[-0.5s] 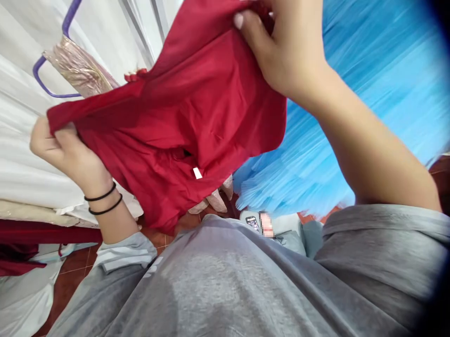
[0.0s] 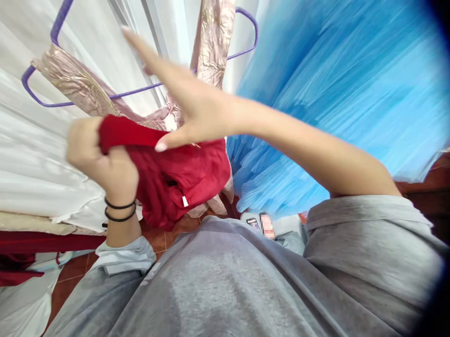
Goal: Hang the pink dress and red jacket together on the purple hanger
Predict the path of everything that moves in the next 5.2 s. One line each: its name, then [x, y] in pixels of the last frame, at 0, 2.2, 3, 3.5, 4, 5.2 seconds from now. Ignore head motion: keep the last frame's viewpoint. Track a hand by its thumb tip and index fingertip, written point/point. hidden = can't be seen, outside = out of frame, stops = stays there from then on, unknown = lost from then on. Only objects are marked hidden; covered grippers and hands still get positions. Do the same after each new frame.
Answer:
red velvet jacket: [176, 171] outside [115, 133] [115, 134] [114, 119] [130, 101]
left hand: [124, 138]/[126, 132] outside outside [78, 10]/[42, 10] [126, 31]/[117, 36] unknown

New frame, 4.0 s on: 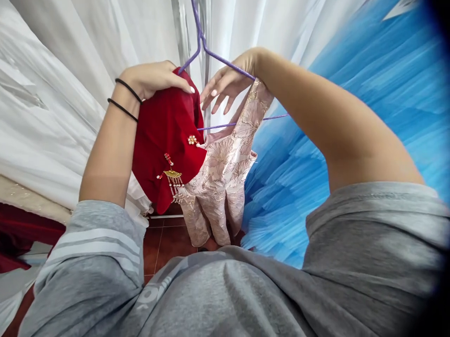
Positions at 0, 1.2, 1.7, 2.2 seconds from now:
red velvet jacket: [167, 139] [180, 130] [174, 133] [180, 126]
right hand: [218, 93]/[234, 94] [215, 107]/[219, 92] [218, 102]/[214, 105] [216, 89]/[215, 91]

